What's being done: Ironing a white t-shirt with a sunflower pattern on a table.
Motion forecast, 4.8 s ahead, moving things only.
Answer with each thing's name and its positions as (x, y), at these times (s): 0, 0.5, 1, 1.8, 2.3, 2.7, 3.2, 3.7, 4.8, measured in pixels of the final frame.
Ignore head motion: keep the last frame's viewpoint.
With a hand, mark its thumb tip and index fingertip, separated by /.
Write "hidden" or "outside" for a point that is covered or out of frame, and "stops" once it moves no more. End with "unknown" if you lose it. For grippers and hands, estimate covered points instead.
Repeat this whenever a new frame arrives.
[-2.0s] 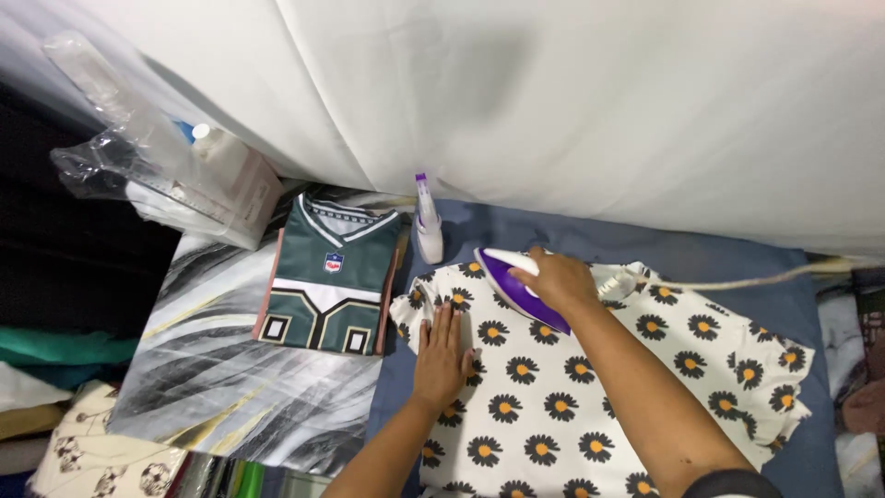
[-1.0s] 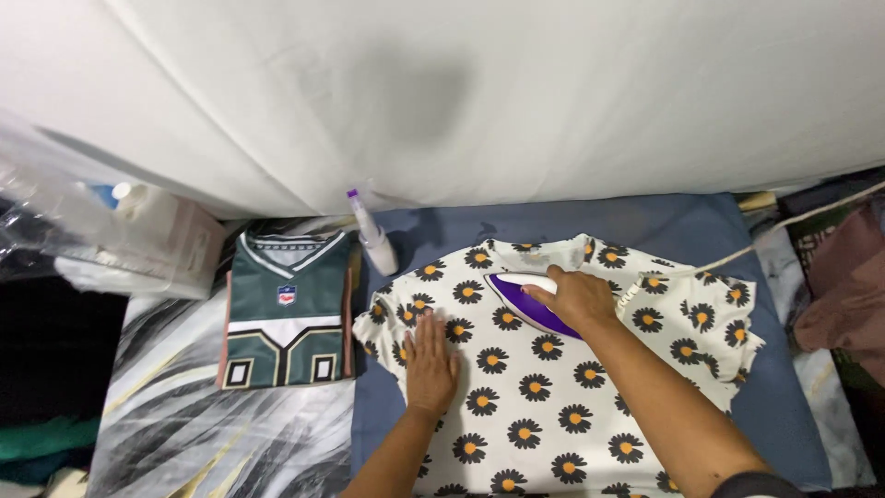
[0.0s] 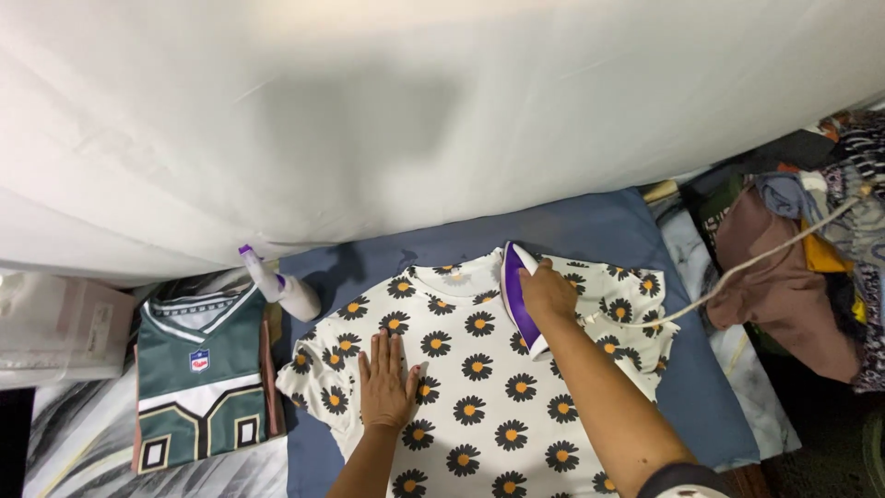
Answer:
purple and white iron: (524, 296) (579, 290) (600, 289) (538, 272) (606, 291) (636, 367) (664, 380) (780, 242) (757, 250)
white sunflower-pattern t-shirt: (481, 390) (481, 390) (481, 390) (481, 390) (481, 390) (481, 390) (481, 390) (510, 379) (555, 413)
left hand: (417, 365)/(394, 332) (413, 365)/(392, 332) (415, 363)/(395, 331) (415, 361)/(395, 329) (420, 361)/(396, 329) (442, 400)/(414, 372) (445, 392)/(420, 366) (532, 316)/(544, 288) (679, 337)/(681, 329)
right hand: (521, 271)/(544, 271) (574, 258)/(591, 262) (594, 255)/(612, 263) (527, 251)/(545, 252) (597, 261)/(616, 266) (610, 355)/(623, 331) (635, 366)/(642, 350) (747, 254)/(776, 261) (595, 322)/(589, 311)

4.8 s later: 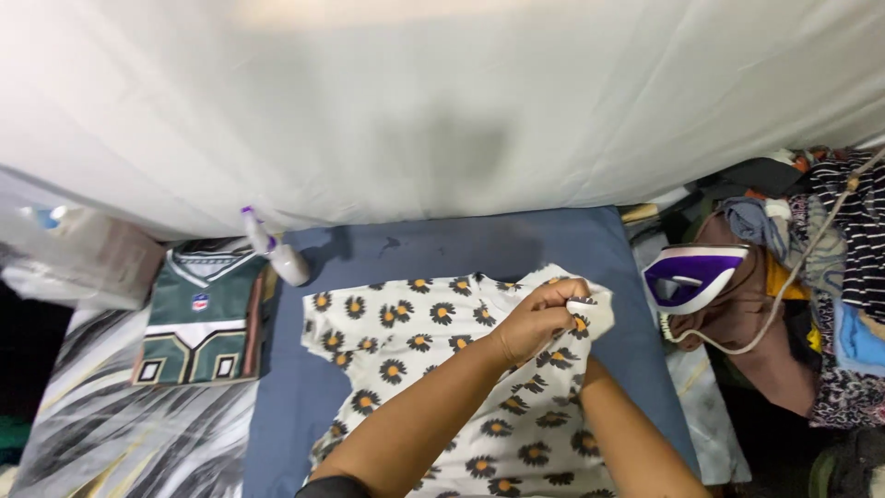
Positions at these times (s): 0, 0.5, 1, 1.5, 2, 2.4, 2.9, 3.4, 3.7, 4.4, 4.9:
white sunflower-pattern t-shirt: (470, 387) (422, 374) (440, 357) (467, 326) (461, 320) (469, 322) (456, 318) (456, 308) (455, 310) (452, 329) (453, 336)
left hand: (572, 325)/(574, 318) (328, 275)/(336, 279) (264, 318)/(230, 329) (289, 250)/(293, 248) (358, 272)/(330, 278) (357, 295)/(347, 303) (415, 353)/(407, 336) (366, 379)/(360, 379) (344, 404)/(346, 393) (345, 438)/(347, 428) (345, 470)/(345, 459)
right hand: (530, 316)/(526, 307) (469, 321)/(470, 304) (598, 277)/(592, 268) (584, 223)/(599, 211) (554, 235)/(573, 230) (558, 276)/(568, 277) (497, 331)/(504, 342) (544, 338)/(548, 336) (540, 378)/(549, 380) (552, 378)/(559, 361) (575, 421)/(572, 410)

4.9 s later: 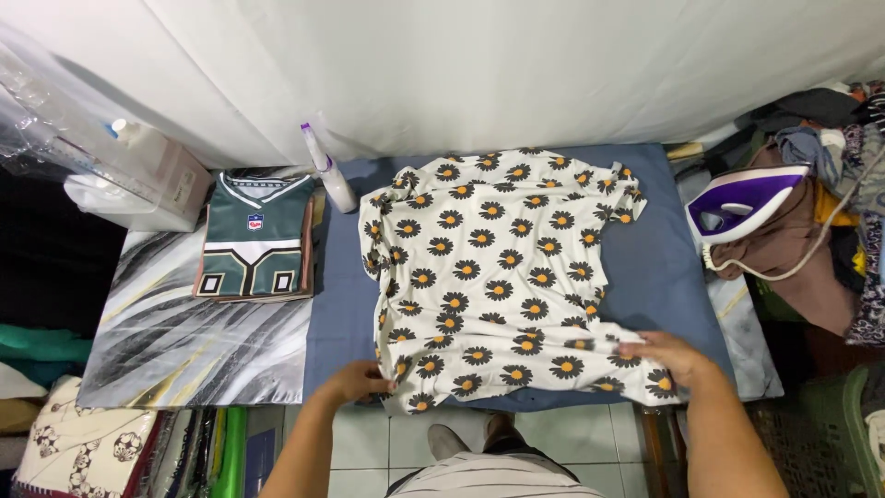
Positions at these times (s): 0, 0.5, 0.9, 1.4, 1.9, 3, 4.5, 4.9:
white sunflower-pattern t-shirt: (495, 277) (497, 233) (502, 152) (500, 224) (504, 241) (511, 234) (503, 246) (507, 254)
left hand: (394, 387)/(391, 379) (392, 310)/(392, 305) (310, 126)/(313, 122) (364, 270)/(362, 265) (360, 334)/(362, 320) (360, 193)/(349, 193) (375, 339)/(367, 336) (369, 344)/(352, 328)
right hand: (622, 351)/(616, 344) (624, 258)/(616, 257) (697, 91)/(700, 75) (633, 258)/(641, 260) (651, 311)/(650, 310) (621, 174)/(630, 162) (637, 306)/(643, 308) (633, 324)/(645, 324)

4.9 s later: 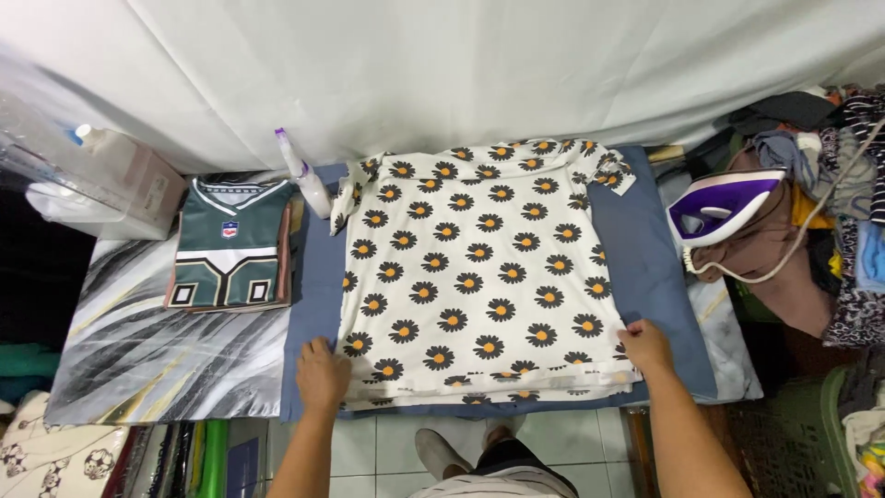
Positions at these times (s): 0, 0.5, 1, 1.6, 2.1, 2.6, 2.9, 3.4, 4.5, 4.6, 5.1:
purple and white iron: (722, 208) (722, 208) (722, 208) (722, 208) (722, 208) (722, 208) (751, 224) (627, 358) (575, 392) (553, 396) (485, 402)
white sunflower-pattern t-shirt: (481, 274) (505, 255) (514, 252) (548, 249) (568, 278) (580, 286) (580, 286) (567, 295) (474, 286) (475, 289) (461, 291)
left hand: (349, 361)/(330, 345) (543, 322)/(533, 282) (638, 356)/(651, 335) (550, 335)/(543, 300) (602, 431)/(621, 401) (656, 426)/(657, 383) (594, 427)/(605, 383) (545, 414)/(537, 411) (383, 395)/(359, 399) (378, 389)/(352, 399) (364, 394)/(344, 404)
right hand: (618, 331)/(631, 330) (605, 234)/(596, 240) (594, 209)/(603, 196) (622, 314)/(620, 320) (647, 390)/(642, 371) (714, 280)/(739, 261) (718, 252)/(725, 239) (610, 356)/(601, 330) (562, 380)/(575, 359) (538, 378)/(552, 359) (480, 392)/(494, 368)

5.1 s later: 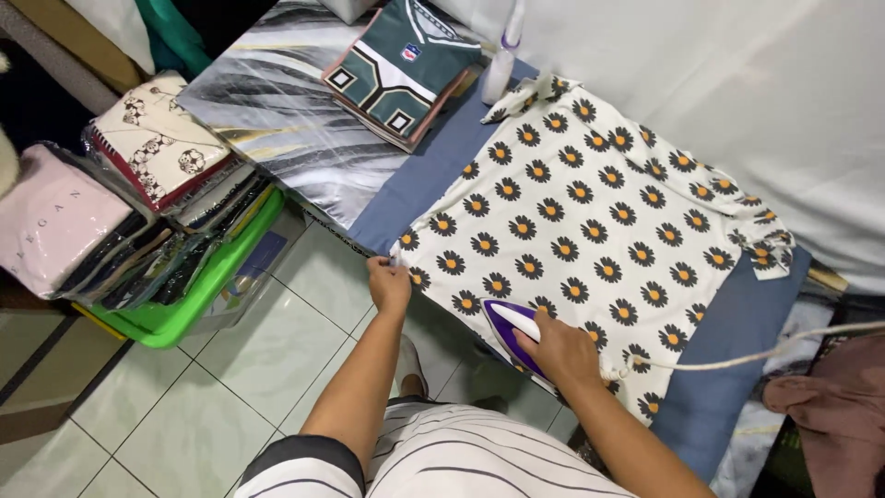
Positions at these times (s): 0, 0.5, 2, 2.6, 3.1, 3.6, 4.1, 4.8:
purple and white iron: (530, 342) (514, 326) (445, 221) (441, 179) (432, 142) (435, 131) (453, 110) (508, 151)
left hand: (404, 263)/(382, 258) (404, 248)/(392, 247) (443, 209)/(440, 204) (472, 173)/(471, 161) (469, 185)/(480, 174) (494, 165)/(505, 155) (504, 150)/(495, 147) (488, 203)/(503, 181)
right hand: (515, 335)/(539, 327) (516, 324)/(536, 311) (434, 247)/(459, 241) (430, 243)/(457, 237) (435, 202)/(460, 203) (435, 198)/(462, 201) (467, 157)/(488, 170) (529, 186)/(549, 207)

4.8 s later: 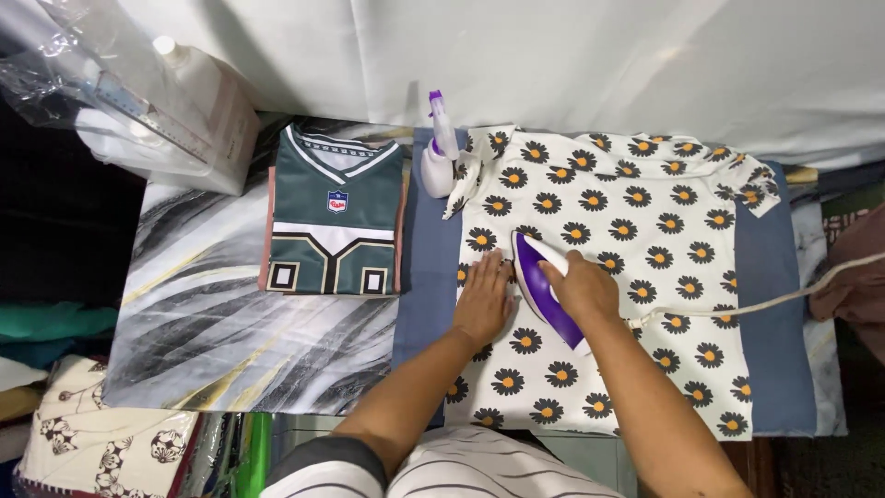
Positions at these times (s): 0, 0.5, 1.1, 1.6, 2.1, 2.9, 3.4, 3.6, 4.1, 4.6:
purple and white iron: (548, 288) (550, 289) (501, 360) (499, 359) (569, 364) (638, 372) (732, 377) (706, 373) (705, 348) (735, 337)
left hand: (504, 293)/(504, 264) (499, 290)/(488, 252) (457, 360)/(444, 321) (449, 357)/(450, 347) (507, 350)/(495, 309) (511, 348)/(496, 308) (461, 357)/(436, 337) (450, 358)/(439, 340) (547, 340)/(519, 304) (540, 343)/(518, 309)
right hand: (542, 265)/(567, 268) (545, 270)/(570, 279) (495, 356)/(520, 350) (485, 352)/(511, 344) (564, 345)/(586, 344) (631, 370)/(644, 352) (731, 375)/(736, 354) (703, 372)/(707, 350) (703, 331)/(718, 326) (734, 315)/(750, 315)

